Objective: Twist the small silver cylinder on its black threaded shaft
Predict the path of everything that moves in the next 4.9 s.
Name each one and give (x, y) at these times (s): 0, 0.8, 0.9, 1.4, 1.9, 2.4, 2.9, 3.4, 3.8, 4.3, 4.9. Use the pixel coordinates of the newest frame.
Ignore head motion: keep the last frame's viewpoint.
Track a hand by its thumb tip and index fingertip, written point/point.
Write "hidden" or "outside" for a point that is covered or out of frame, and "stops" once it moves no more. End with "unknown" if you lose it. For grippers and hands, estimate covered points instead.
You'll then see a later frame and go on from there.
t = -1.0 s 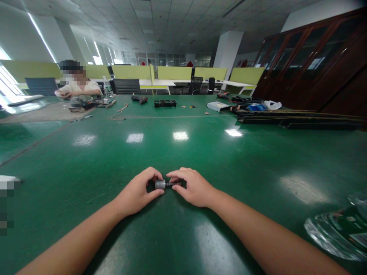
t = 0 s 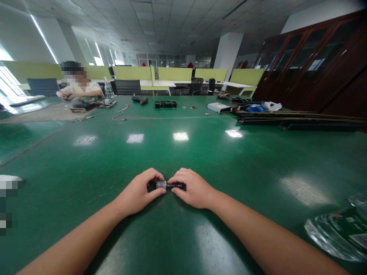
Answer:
right hand: (173, 190)/(167, 186) (173, 192)/(171, 187) (173, 192)/(171, 187) (174, 190)/(172, 187) (176, 187)/(175, 185) (177, 186)/(176, 184) (183, 182)/(180, 180) (181, 182)/(179, 180) (171, 187)/(168, 183) (173, 190)/(168, 186) (173, 189)/(169, 186)

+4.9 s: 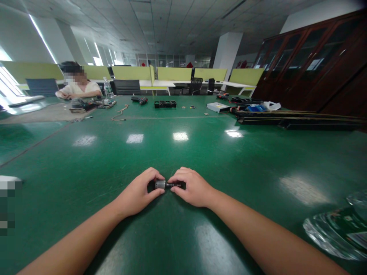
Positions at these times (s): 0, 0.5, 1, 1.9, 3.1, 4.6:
right hand: (172, 189)/(168, 186) (174, 189)/(170, 186) (173, 188)/(171, 186) (175, 185)/(173, 183) (180, 181)/(176, 179) (170, 190)/(167, 187)

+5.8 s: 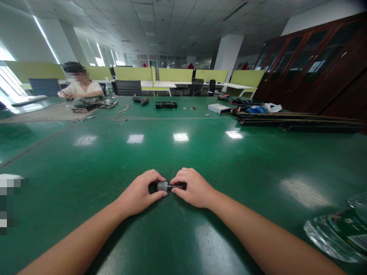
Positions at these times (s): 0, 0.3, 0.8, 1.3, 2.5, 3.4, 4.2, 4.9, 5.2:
right hand: (173, 190)/(171, 188) (174, 190)/(171, 187) (175, 188)/(172, 185) (178, 185)/(175, 183) (174, 184)/(169, 183) (172, 190)/(168, 186) stops

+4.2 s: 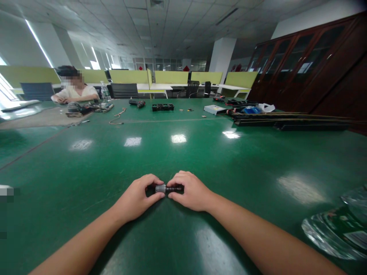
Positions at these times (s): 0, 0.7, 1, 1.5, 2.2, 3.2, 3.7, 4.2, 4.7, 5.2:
right hand: (170, 195)/(167, 189) (171, 194)/(169, 190) (171, 194)/(171, 190) (175, 193)/(173, 190) (184, 184)/(182, 182) (170, 195)/(167, 189) (169, 194)/(168, 190) (171, 194)/(170, 190) (174, 191)/(172, 188) (178, 186)/(176, 184)

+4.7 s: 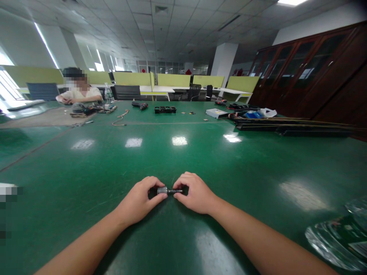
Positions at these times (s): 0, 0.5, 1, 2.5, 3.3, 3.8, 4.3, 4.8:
right hand: (176, 195)/(175, 192) (180, 189)/(178, 188) (185, 186)/(181, 185) (172, 198)/(168, 193) (173, 199)/(172, 195) (173, 199)/(174, 194) (174, 196)/(174, 194) (176, 194)/(176, 191)

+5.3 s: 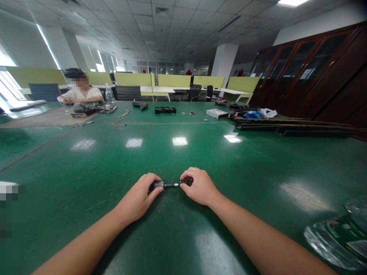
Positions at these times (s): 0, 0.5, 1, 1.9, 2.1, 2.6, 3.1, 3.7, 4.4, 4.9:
black threaded shaft with silver cylinder: (166, 185) (167, 188) (168, 192) (168, 192) (168, 192) (168, 190) (167, 189) (167, 186) (168, 191) (168, 194)
left hand: (162, 188)/(162, 184) (163, 193)/(163, 188) (164, 197)/(165, 190) (165, 197)/(165, 191) (165, 197)/(165, 191) (164, 194)/(164, 189) (164, 193)/(164, 188) (163, 191)/(163, 186) (164, 196)/(165, 190) (165, 199)/(165, 193)
right hand: (182, 185)/(181, 184) (176, 191)/(171, 186) (173, 199)/(170, 192) (173, 198)/(170, 194) (173, 198)/(171, 194) (174, 194)/(173, 191) (175, 193)/(175, 190) (181, 188)/(180, 186) (176, 195)/(168, 188) (173, 199)/(169, 194)

